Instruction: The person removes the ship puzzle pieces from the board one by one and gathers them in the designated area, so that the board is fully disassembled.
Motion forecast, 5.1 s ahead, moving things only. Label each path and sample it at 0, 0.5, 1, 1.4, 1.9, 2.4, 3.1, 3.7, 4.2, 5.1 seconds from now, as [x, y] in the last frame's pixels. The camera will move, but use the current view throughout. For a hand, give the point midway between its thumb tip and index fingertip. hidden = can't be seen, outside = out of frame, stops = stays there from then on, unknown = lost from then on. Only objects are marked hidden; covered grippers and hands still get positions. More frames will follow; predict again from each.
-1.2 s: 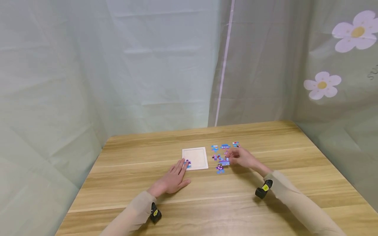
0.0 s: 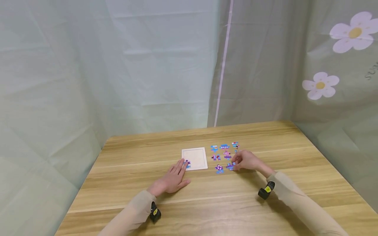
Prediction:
right hand: [227, 167] [226, 168] [222, 164] [214, 163] [205, 165] [199, 167] [196, 167] [186, 167] [183, 166] [185, 160]

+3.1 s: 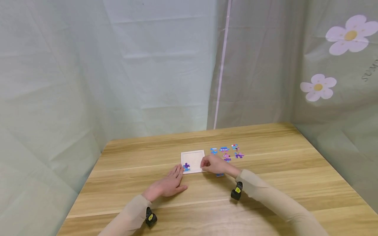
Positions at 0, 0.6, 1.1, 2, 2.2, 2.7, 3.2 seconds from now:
purple and light blue corner puzzle piece: [187, 167] [187, 167] [187, 167] [190, 164] [193, 164] [198, 163] [204, 163]
right hand: [195, 170] [186, 169] [183, 169] [185, 162] [188, 162] [193, 161] [199, 161]

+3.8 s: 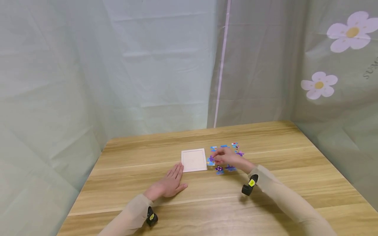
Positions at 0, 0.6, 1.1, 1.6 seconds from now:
purple and light blue corner puzzle piece: [211, 161] [219, 161] [224, 161] [229, 161]
right hand: [206, 159] [215, 159] [219, 159] [225, 158]

